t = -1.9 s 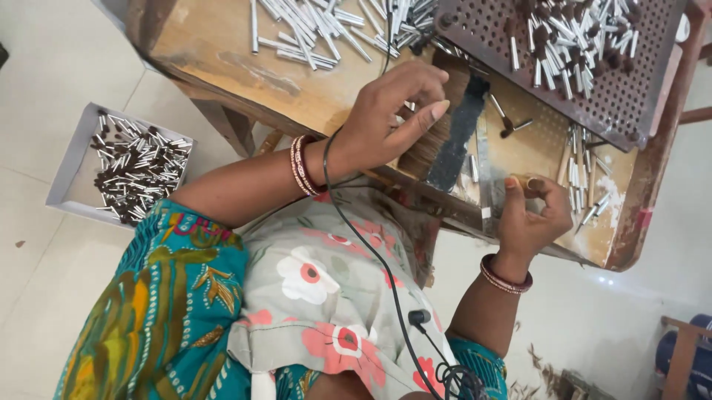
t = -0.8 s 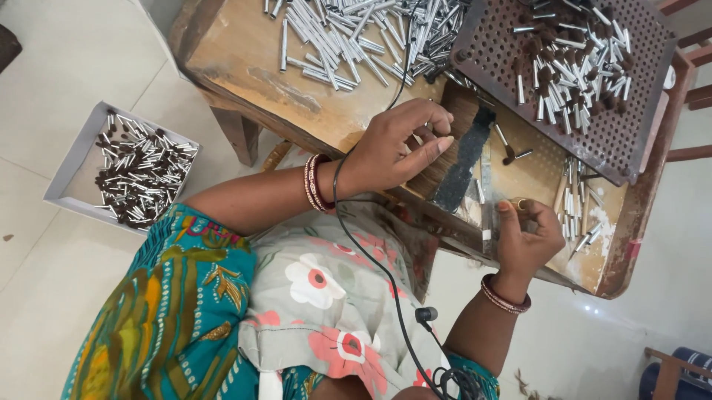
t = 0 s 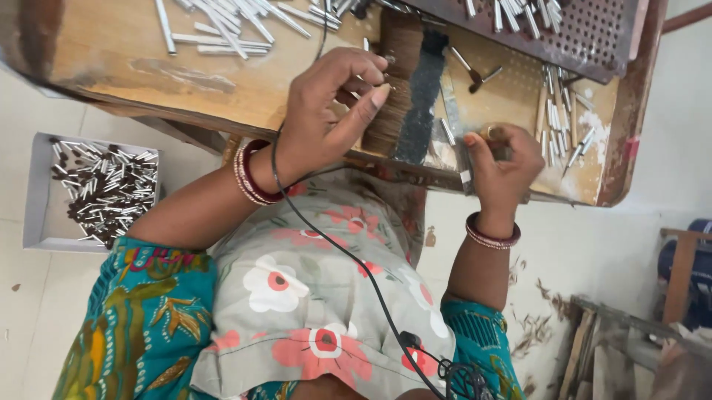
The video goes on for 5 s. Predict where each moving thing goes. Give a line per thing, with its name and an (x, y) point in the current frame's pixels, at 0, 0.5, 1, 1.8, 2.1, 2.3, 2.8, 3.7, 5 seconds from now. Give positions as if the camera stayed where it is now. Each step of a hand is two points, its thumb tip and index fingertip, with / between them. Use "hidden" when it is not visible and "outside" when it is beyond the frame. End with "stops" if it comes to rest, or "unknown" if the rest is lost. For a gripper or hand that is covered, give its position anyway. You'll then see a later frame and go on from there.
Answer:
tuft of brown bristles: hidden hidden (500, 144) (461, 144) (434, 104) hidden hidden hidden hidden
left hand: (381, 93)/(374, 81) (386, 95)/(377, 85) (448, 121)/(450, 90) (445, 136)/(437, 132) (414, 97)/(407, 97) (430, 140)/(424, 133) (425, 149)/(417, 144) (290, 161)/(293, 153) outside
right hand: (468, 131)/(491, 132) (488, 133)/(503, 129) (528, 153)/(516, 149) (491, 153)/(491, 144) (493, 153)/(520, 119) (440, 166)/(458, 125) (432, 155)/(441, 138) (610, 134)/(596, 135) (580, 120)/(574, 125)

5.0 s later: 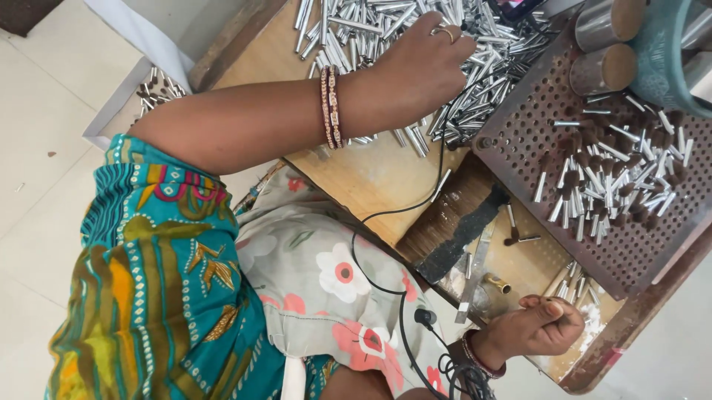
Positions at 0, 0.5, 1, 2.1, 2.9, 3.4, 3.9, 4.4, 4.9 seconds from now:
silver metal ferrule: hidden hidden hidden hidden hidden hidden hidden (506, 318) (504, 287)
left hand: (439, 86)/(436, 84) (439, 94)/(441, 87) (470, 18)/(478, 8) (435, 60)/(434, 63) (445, 79)/(444, 77) (436, 41)/(461, 41) unknown
right hand: (560, 308)/(553, 306) (558, 310)/(549, 307) (558, 309)/(549, 306) (557, 305)/(550, 304) (557, 309)/(548, 306) (581, 314)/(569, 309) (608, 300)/(596, 297) (539, 364)/(539, 345) (526, 328)/(526, 313)

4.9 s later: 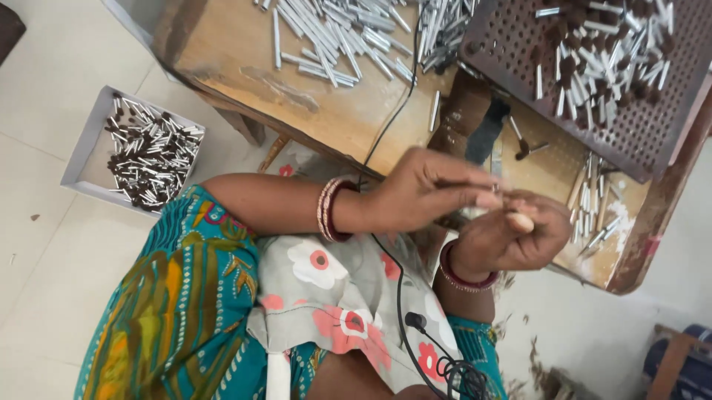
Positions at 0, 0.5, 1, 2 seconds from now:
silver metal ferrule: (494, 189) (475, 161) (479, 169) (483, 167)
left hand: (484, 208)/(496, 197) (470, 156)/(474, 157) (472, 163)/(477, 163) (476, 164)/(484, 162)
right hand: (521, 222)/(524, 211) (502, 193)/(496, 180) (489, 191)/(499, 190) (489, 198)/(512, 190)

